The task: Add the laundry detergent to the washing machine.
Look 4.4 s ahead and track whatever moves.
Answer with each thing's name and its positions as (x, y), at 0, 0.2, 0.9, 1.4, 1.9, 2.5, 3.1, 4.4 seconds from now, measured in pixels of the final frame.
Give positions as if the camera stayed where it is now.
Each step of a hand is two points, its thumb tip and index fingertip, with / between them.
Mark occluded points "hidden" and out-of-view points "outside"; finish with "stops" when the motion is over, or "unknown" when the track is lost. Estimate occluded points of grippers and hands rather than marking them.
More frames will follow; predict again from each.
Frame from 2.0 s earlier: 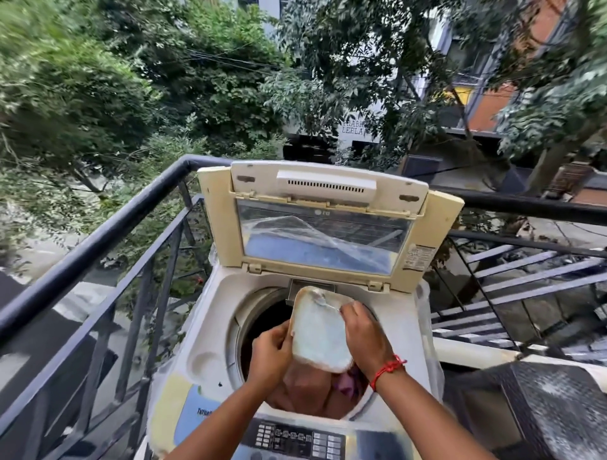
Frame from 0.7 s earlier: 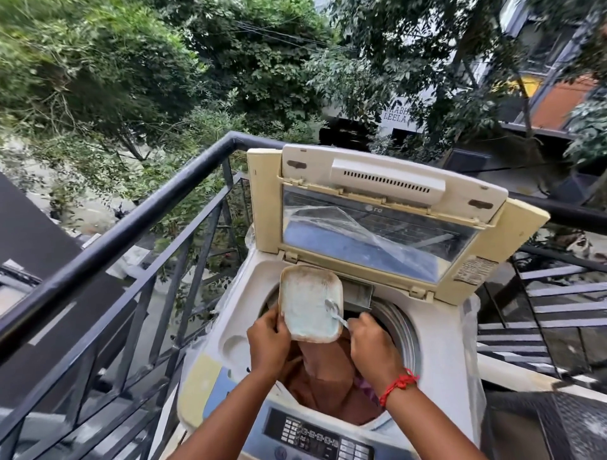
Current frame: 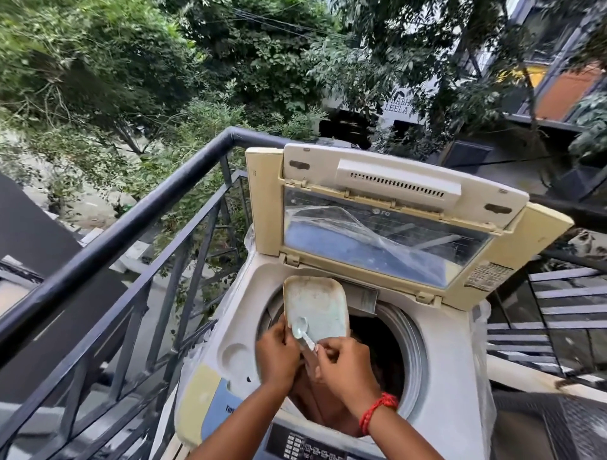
square plastic detergent container: (316, 310) (318, 314) (302, 329) (304, 329) (326, 327) (370, 340) outside outside
small metal spoon: (305, 336) (309, 329) (360, 301) (361, 296) (364, 318) (368, 351) outside outside
left hand: (288, 326)/(295, 323) (290, 327)/(293, 321) (273, 339)/(271, 330) (274, 338)/(270, 330) (295, 332)/(298, 328) (336, 340)/(338, 332) (508, 435)/(505, 437) (586, 451)/(588, 452)
right hand: (318, 348)/(314, 356) (322, 341)/(317, 349) (372, 317)/(370, 321) (390, 336)/(380, 325) (364, 328)/(357, 328) (384, 373)/(383, 372) outside outside

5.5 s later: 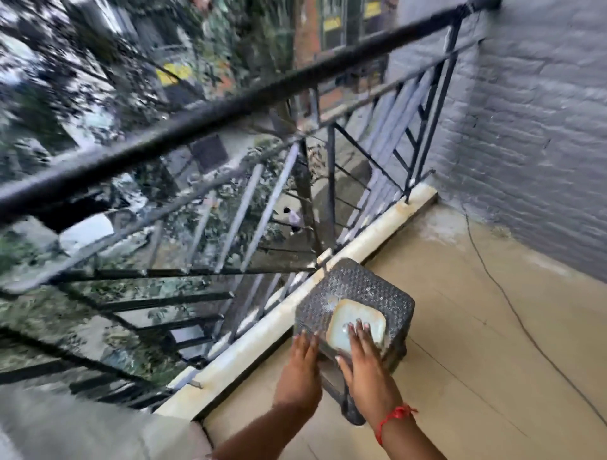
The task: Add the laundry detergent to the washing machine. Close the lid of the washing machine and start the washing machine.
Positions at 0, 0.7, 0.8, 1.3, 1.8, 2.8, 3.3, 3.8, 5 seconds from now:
left hand: (307, 362)/(311, 324) outside outside outside outside outside unknown
right hand: (337, 355)/(347, 330) outside outside outside outside outside unknown

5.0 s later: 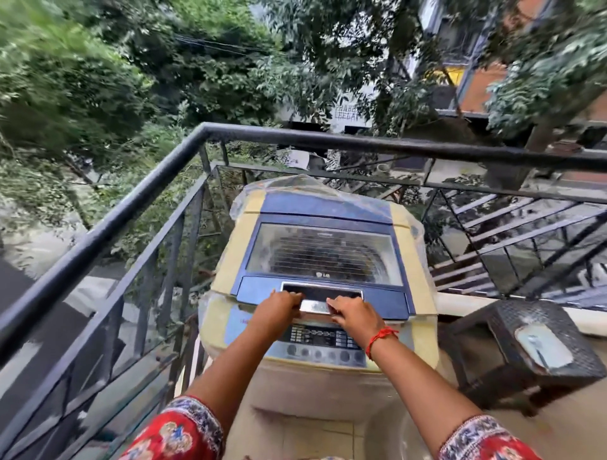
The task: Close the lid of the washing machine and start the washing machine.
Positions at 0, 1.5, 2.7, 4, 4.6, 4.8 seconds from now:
left hand: (297, 311)/(298, 306) (299, 314)/(294, 308) (303, 317)/(296, 307) (302, 287)/(313, 308) (309, 290)/(316, 311) (310, 290)/(316, 312)
right hand: (333, 314)/(328, 302) (386, 350)/(397, 333) (373, 356)/(389, 333) (337, 295)/(320, 313) (339, 292)/(322, 310) (339, 292)/(322, 309)

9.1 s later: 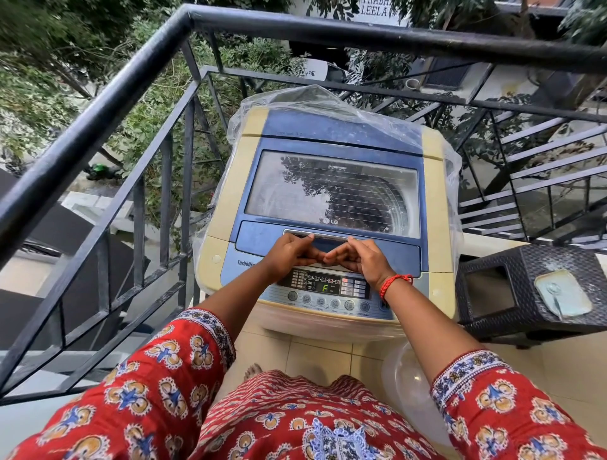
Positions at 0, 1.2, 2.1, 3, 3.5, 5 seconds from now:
right hand: (348, 238)/(327, 257) (348, 238)/(327, 257) (347, 238)/(328, 257) (348, 238)/(328, 258) (348, 238)/(328, 258) (338, 228)/(329, 255)

